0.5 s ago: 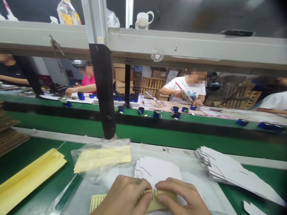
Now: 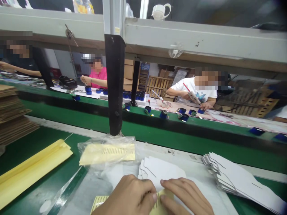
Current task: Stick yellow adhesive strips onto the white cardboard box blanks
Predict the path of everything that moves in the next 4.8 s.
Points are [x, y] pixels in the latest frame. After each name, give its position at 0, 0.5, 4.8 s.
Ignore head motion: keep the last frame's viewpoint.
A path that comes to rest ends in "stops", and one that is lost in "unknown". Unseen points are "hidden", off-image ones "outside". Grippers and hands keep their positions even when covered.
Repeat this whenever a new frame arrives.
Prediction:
yellow adhesive strip sheet: [134, 204] [140, 208] hidden

